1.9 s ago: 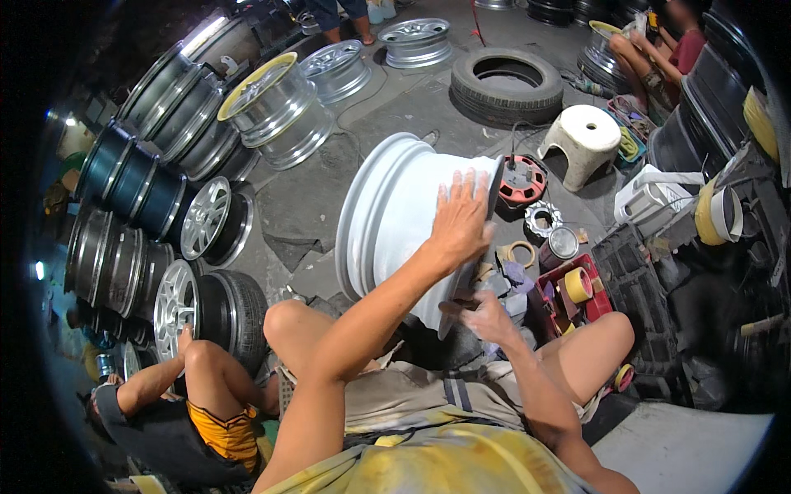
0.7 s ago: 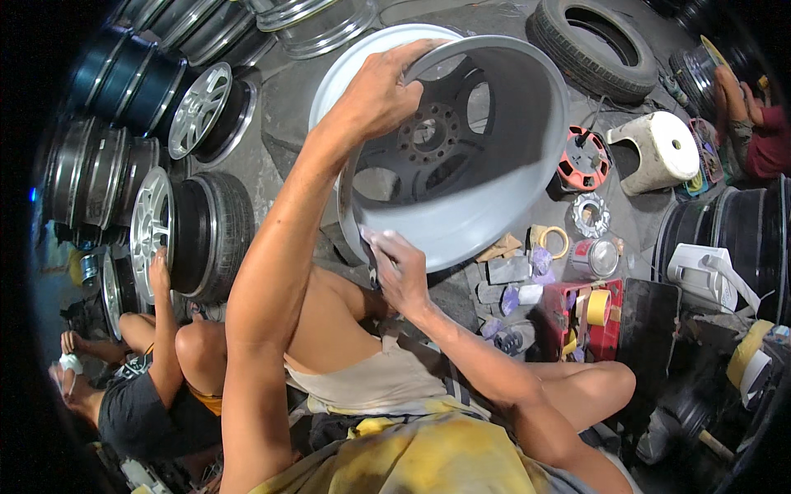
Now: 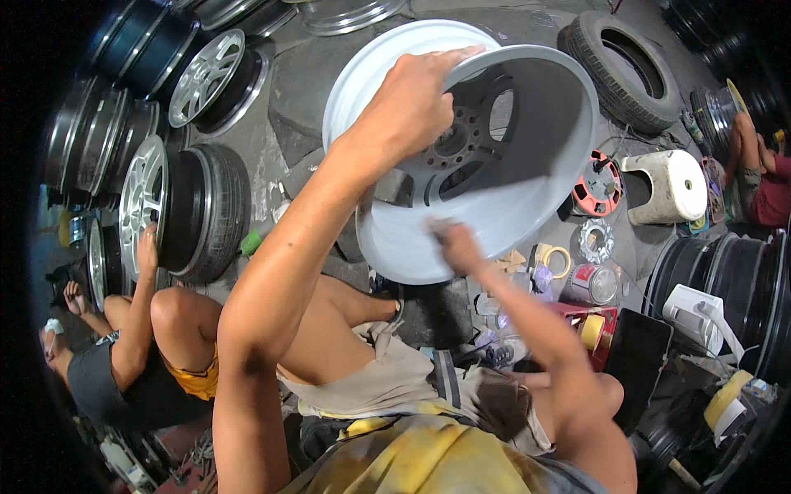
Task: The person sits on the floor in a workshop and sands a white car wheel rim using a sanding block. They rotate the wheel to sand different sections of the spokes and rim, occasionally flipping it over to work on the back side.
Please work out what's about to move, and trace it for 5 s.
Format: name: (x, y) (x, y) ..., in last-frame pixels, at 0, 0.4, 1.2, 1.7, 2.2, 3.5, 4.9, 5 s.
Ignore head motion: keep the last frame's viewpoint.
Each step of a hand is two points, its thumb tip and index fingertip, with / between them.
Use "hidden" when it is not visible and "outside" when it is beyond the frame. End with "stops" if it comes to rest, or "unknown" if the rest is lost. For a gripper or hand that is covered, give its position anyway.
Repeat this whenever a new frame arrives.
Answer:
purple sandpaper piece: (436, 227) (459, 203) (428, 211) (431, 200) (507, 167) (524, 171) (427, 229) (392, 194)
left hand: (441, 89)/(476, 46) (448, 92)/(481, 51) (450, 93)/(483, 58) (437, 87)/(474, 46) (441, 86)/(470, 51) (443, 87)/(473, 49) (457, 86)/(486, 52) (445, 87)/(470, 53)
right hand: (442, 231)/(427, 218) (462, 207)/(458, 205) (432, 217)/(428, 214) (426, 211)/(428, 209) (504, 183)/(502, 181) (518, 180)/(521, 178) (436, 228)/(428, 213) (390, 221)/(376, 211)

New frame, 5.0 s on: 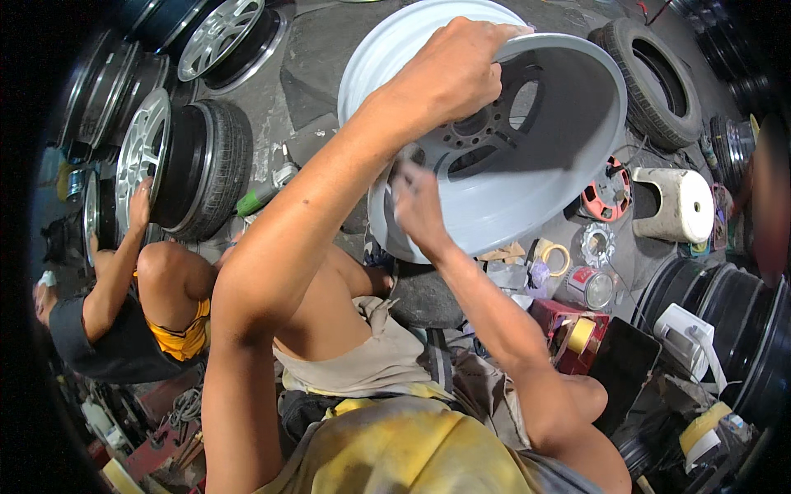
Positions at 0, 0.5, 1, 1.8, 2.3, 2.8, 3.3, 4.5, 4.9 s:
white car wheel rim: (484, 133) (491, 138) (500, 148) (500, 168) (510, 216) (497, 222) (481, 199) (440, 173) (448, 176)
purple sandpaper piece: (405, 165) (556, 182) (506, 232) (521, 260) (465, 241) (457, 179) (440, 125) (359, 112) (381, 122)
left hand: (487, 64)/(520, 35) (542, 56)/(539, 41) (539, 48)/(535, 42) (535, 79)/(527, 66) (477, 170)/(464, 130) (523, 138)/(527, 96) (485, 93)/(490, 63) (384, 35)/(387, 29) (393, 35)/(390, 26)
right hand: (399, 193)/(386, 181) (549, 205)/(543, 182) (504, 243)/(492, 222) (526, 267)/(521, 258) (475, 243)/(473, 231) (459, 178)/(459, 170) (420, 137)/(424, 129) (355, 128)/(358, 122) (374, 129)/(374, 120)

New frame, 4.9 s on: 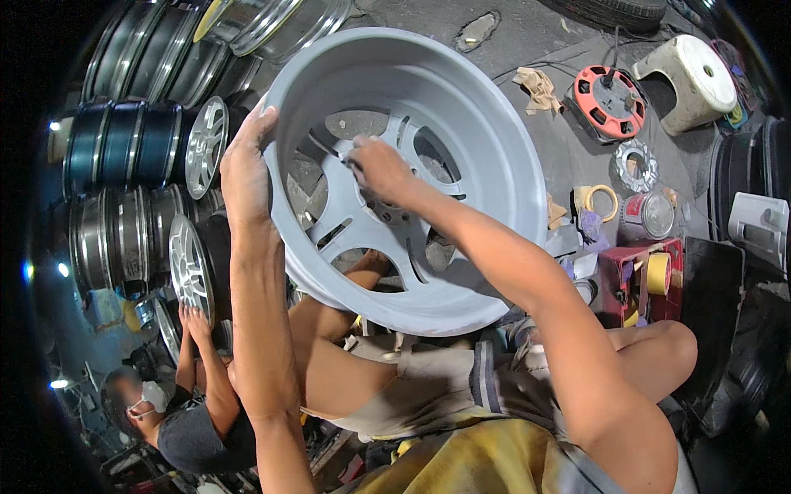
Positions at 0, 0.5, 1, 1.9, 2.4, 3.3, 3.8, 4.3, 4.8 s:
white car wheel rim: (403, 182) (405, 182) (408, 182) (417, 174) (408, 178) (418, 177) (413, 187) (395, 202) (400, 203)
purple sandpaper piece: (353, 161) (350, 184) (356, 155) (406, 116) (421, 159) (463, 185) (446, 175) (472, 191) (470, 200)
left hand: (266, 108)/(274, 96) (268, 114)/(276, 99) (271, 112)/(278, 96) (294, 101)/(298, 80) (292, 113)/(293, 91) (290, 109)/(292, 92) (288, 116)/(293, 97) (302, 110)/(307, 83) (326, 100)/(327, 73)
right hand: (351, 170)/(347, 162) (363, 203)/(342, 194) (367, 191)/(347, 179) (401, 122)/(398, 120) (420, 156)/(415, 149) (447, 199)/(451, 188) (441, 187)/(443, 183) (475, 212)/(475, 209) (471, 212)/(473, 212)

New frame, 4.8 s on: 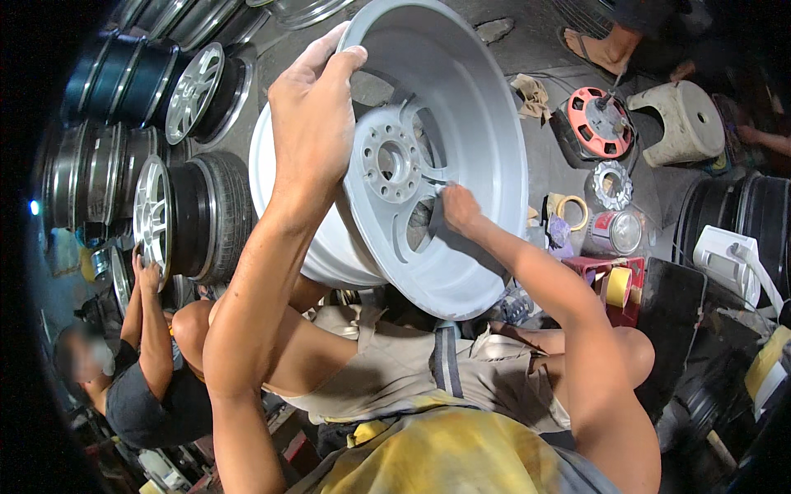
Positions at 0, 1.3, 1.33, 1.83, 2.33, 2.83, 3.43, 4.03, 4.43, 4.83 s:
white car wheel rim: (398, 164) (421, 163) (422, 163) (408, 164) (415, 165) (414, 163) (408, 161) (408, 162) (399, 163) (408, 159)
purple sandpaper piece: (445, 189) (396, 244) (402, 252) (443, 177) (424, 192) (427, 196) (363, 210) (299, 210) (321, 191) (339, 150)
left hand: (356, 50)/(358, 29) (330, 61)/(334, 38) (331, 62)/(335, 38) (357, 55)/(361, 31) (347, 59)/(349, 33) (332, 59)/(338, 35) (309, 61)/(310, 41) (288, 67)/(292, 52) (282, 72)/(286, 58) (307, 68)/(310, 48)
right hand: (445, 201)/(446, 202) (401, 259)/(406, 257) (403, 261)/(409, 258) (451, 187)/(451, 189) (424, 202)/(426, 199) (423, 201)/(427, 199) (374, 228)/(362, 217) (324, 229)/(311, 223) (337, 212)/(328, 205) (354, 160)/(343, 152)

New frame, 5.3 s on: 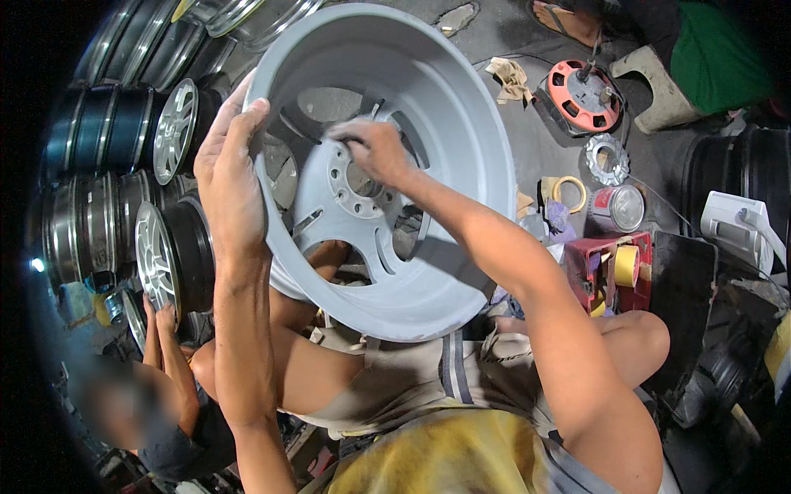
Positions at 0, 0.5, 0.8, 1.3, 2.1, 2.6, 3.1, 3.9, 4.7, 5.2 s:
white car wheel rim: (381, 173) (368, 177) (367, 178) (368, 177) (374, 177) (378, 177) (380, 174) (388, 167) (416, 159) (417, 139)
purple sandpaper piece: (336, 135) (387, 191) (365, 208) (370, 191) (365, 167) (383, 130) (366, 142) (384, 218) (557, 206) (533, 239)
left hand: (253, 105)/(262, 77) (264, 106)/(272, 75) (269, 106)/(274, 76) (268, 105)/(271, 75) (256, 110)/(264, 78) (257, 107)/(266, 75) (255, 102)/(265, 71) (256, 88)/(264, 65) (442, 28)/(456, 9) outside
right hand: (356, 158)/(337, 145) (392, 203)/(387, 194) (359, 193)/(359, 199) (373, 195)/(362, 190) (371, 154)/(363, 163) (385, 154)/(373, 137) (374, 150)/(360, 135) (415, 221)/(388, 217) (554, 210)/(558, 198) (522, 256)/(528, 242)

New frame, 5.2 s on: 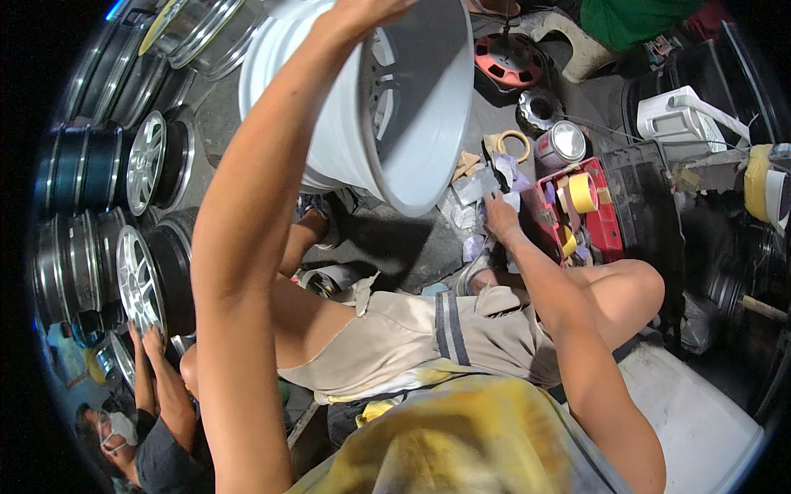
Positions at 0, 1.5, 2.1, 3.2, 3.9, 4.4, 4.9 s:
white car wheel rim: (361, 99) (400, 93) (397, 85) stops
purple sandpaper piece: (492, 198) hidden hidden (470, 245) (475, 247) (460, 243) (467, 243)
left hand: outside (510, 106)/(498, 53) (513, 103)/(500, 64) (494, 88)/(486, 56) (584, 173)/(585, 161) (553, 154)/(550, 149) (560, 147)/(561, 141)
right hand: (486, 216)/(488, 201) (484, 231)/(489, 227) (471, 260)/(478, 245) (458, 262)/(470, 241) (468, 257)/(470, 243) (458, 254)/(463, 246) (462, 249)/(467, 245)

